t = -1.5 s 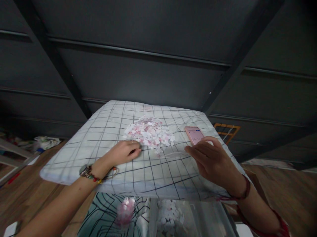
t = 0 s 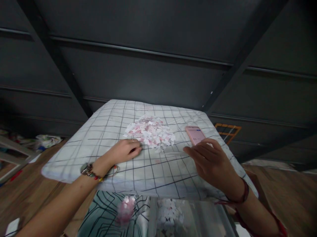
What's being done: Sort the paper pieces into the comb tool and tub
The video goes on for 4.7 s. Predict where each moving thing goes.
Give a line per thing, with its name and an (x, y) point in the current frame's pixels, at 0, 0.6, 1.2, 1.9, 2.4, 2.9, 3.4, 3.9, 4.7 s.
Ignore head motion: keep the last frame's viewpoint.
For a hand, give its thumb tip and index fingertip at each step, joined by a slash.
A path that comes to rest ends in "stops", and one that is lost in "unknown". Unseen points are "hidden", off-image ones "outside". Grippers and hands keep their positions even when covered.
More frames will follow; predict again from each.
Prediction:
clear plastic comb tool: (174, 155) (176, 160) (176, 154) (174, 149) (171, 146) (172, 152) (171, 155) (172, 155) (165, 153)
left hand: (141, 148)/(136, 154) (141, 148)/(135, 154) (141, 148)/(135, 154) (141, 148)/(136, 154) (141, 148)/(136, 154) (141, 148)/(135, 154) (144, 156)/(151, 155) (145, 157)/(149, 158) (142, 152)/(144, 156)
right hand: (197, 152)/(184, 151) (200, 159)/(185, 159) (199, 156)/(184, 155) (195, 151)/(181, 149) (192, 146)/(177, 145) (194, 151)/(179, 152) (192, 153)/(180, 154) (195, 152)/(181, 152) (187, 153)/(173, 155)

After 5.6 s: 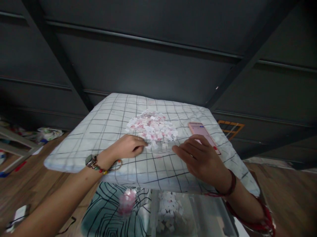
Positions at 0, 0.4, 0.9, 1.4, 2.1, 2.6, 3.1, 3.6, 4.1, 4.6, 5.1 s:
clear plastic comb tool: (164, 149) (165, 149) (167, 149) (175, 153) (175, 157) (176, 166) (174, 171) (176, 150) (175, 156) (168, 149) (163, 155)
left hand: (142, 146)/(148, 148) (141, 145)/(142, 149) stops
right hand: (185, 150)/(173, 152) (188, 149)/(174, 150) (190, 149)/(177, 151) (201, 150)/(187, 152) (198, 153)/(187, 156) (202, 161)/(190, 165) (201, 168)/(186, 171) (200, 151)/(184, 151) (200, 155)/(184, 157) (190, 151)/(176, 151) (188, 156)/(172, 158)

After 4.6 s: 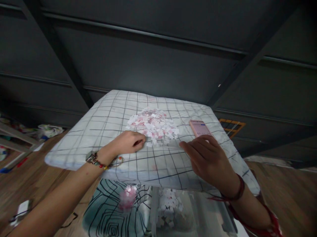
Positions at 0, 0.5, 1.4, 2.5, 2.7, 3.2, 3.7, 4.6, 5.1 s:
clear plastic comb tool: (170, 146) (165, 153) (135, 184) (178, 139) (181, 144) (186, 144) (185, 140) (182, 140) (187, 138)
left hand: (143, 142)/(142, 146) (143, 142)/(141, 146) (131, 128)/(130, 129) (131, 127)/(130, 131) (132, 127)/(131, 131) stops
right hand: (193, 149)/(178, 148) (190, 154)/(174, 155) (154, 190)/(144, 181) (201, 140)/(186, 138) (206, 144)/(192, 144) (212, 145)/(196, 144) (213, 142)/(195, 139) (209, 138)/(192, 138) (209, 139)/(199, 137)

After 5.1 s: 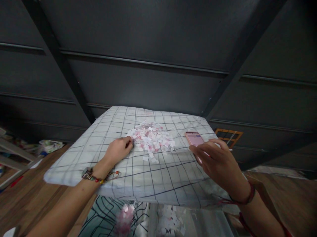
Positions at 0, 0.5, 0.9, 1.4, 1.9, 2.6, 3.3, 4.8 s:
left hand: (132, 142)/(131, 146) (132, 142)/(131, 145) (132, 142)/(130, 145) (132, 143)/(131, 145) (132, 142)/(131, 146) (132, 143)/(131, 145) (132, 143)/(132, 146) (157, 156)/(165, 157)
right hand: (200, 152)/(190, 150) (205, 155)/(192, 153) (202, 153)/(188, 152) (205, 158)/(191, 154) (202, 153)/(188, 150) (201, 154)/(186, 151) (203, 157)/(190, 154) (207, 159)/(191, 157)

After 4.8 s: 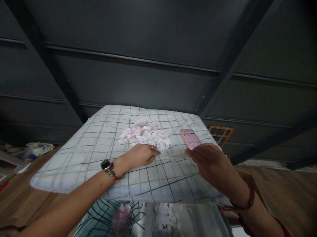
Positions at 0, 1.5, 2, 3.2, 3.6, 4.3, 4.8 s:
clear plastic comb tool: (174, 155) (167, 155) (168, 156) (171, 158) (173, 167) (185, 168) (143, 178)
left hand: (152, 155)/(160, 155) (124, 141)/(122, 146) (125, 142)/(123, 148) (125, 142)/(122, 148) (122, 140)/(119, 131) stops
right hand: (200, 156)/(184, 155) (187, 155)/(173, 154) (190, 154)/(176, 154) (195, 159)/(181, 158) (197, 167)/(182, 166) (205, 170)/(191, 162) (161, 184)/(150, 175)

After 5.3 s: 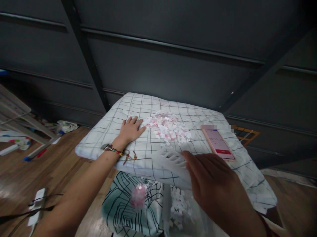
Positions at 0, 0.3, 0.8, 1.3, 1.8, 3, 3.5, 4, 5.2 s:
clear plastic comb tool: (172, 163) (200, 143) (195, 147) (185, 142) (188, 138) (188, 138) (197, 149) (204, 144) (196, 149)
right hand: (194, 165)/(179, 158) (220, 143)/(210, 140) (219, 145)/(203, 145) (205, 141)/(192, 141) (215, 139)/(197, 137) (213, 141)/(197, 137) (226, 152)/(210, 147) (225, 148)/(211, 141) (222, 149)/(206, 148)

